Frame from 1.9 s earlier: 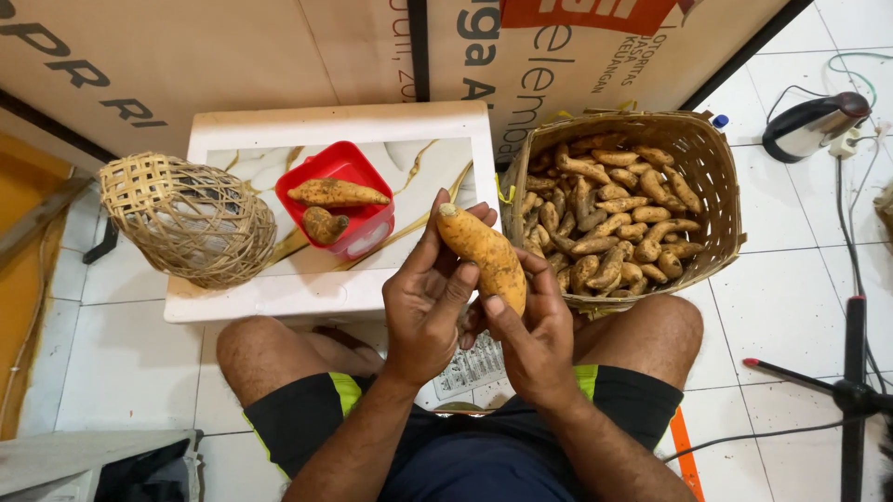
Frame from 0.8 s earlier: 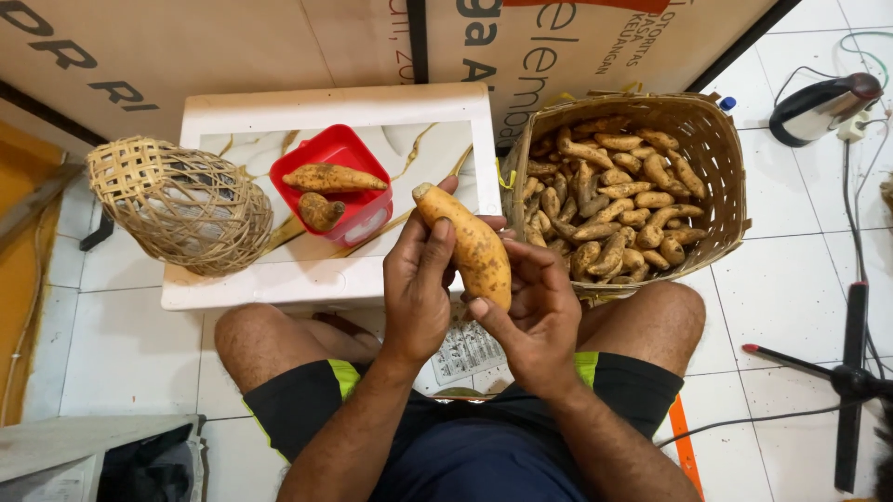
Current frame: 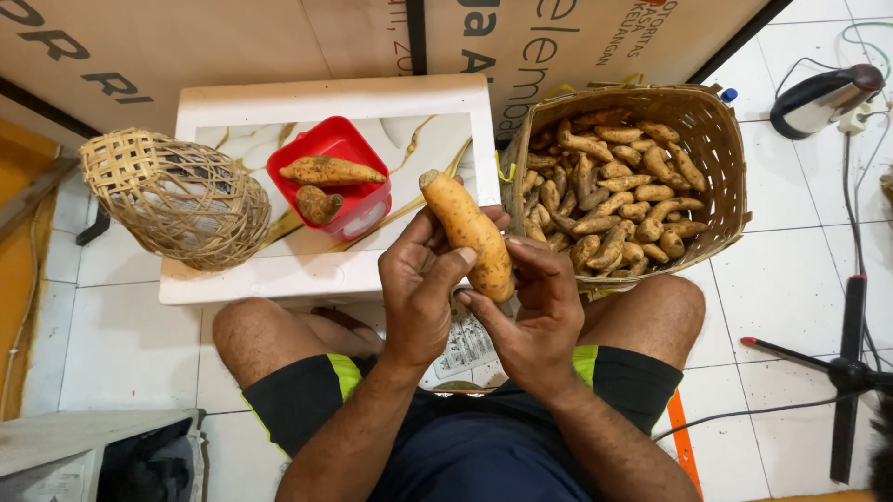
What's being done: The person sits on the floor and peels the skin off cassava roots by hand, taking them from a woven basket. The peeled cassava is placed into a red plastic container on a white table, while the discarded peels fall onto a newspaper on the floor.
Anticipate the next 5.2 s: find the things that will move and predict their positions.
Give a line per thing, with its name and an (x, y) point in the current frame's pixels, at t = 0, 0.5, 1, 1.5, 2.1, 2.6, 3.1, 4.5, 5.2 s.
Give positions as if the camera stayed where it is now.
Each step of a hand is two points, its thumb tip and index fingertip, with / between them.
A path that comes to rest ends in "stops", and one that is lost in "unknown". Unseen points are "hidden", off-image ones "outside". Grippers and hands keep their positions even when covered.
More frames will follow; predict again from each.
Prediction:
left hand: (466, 263)/(464, 188) (487, 273)/(466, 195) (474, 245)/(456, 186) (447, 240)/(453, 190) (442, 229)/(453, 185) (462, 256)/(438, 186) (466, 255)/(438, 189) (472, 259)/(443, 196) (468, 265)/(442, 198)
right hand: (464, 303)/(512, 247) (477, 293)/(518, 234) (469, 293)/(509, 237) (464, 295)/(501, 284) (477, 282)/(496, 251) (489, 267)/(512, 237) (476, 271)/(502, 244) (476, 271)/(501, 248) (476, 274)/(497, 253)

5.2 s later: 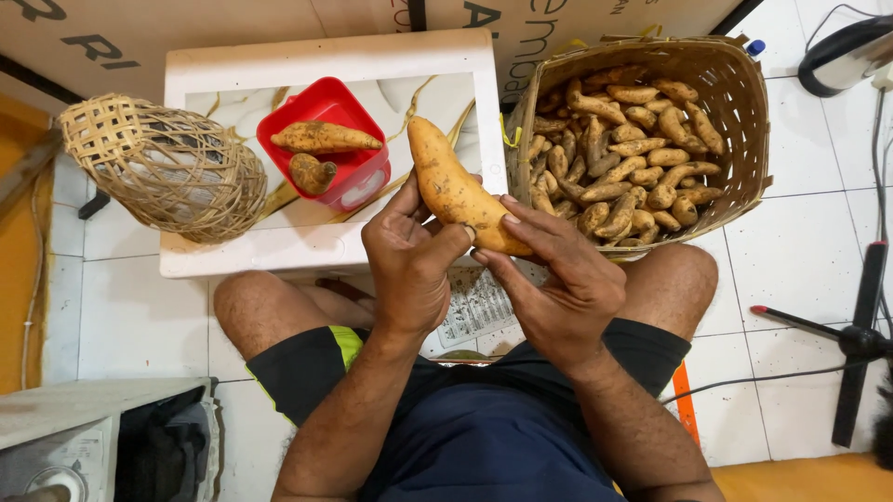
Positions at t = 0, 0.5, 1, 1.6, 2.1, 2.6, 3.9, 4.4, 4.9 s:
large yellow-orange tuber: (458, 194) (458, 193) (461, 195) (460, 195) (466, 194) (497, 215) (461, 211) stops
left hand: (471, 233)/(444, 161) (472, 234)/(442, 158) (477, 228)/(448, 160) (471, 232)/(439, 157) (483, 238)/(449, 158) (480, 260)/(487, 180) (460, 240)/(438, 163) (454, 245)/(437, 161) (452, 245)/(438, 163)
right hand: (479, 244)/(502, 221) (480, 246)/(505, 220) (482, 246)/(510, 219) (480, 247)/(505, 225) (488, 247)/(517, 218) (488, 252)/(500, 184) (474, 260)/(519, 215) stops

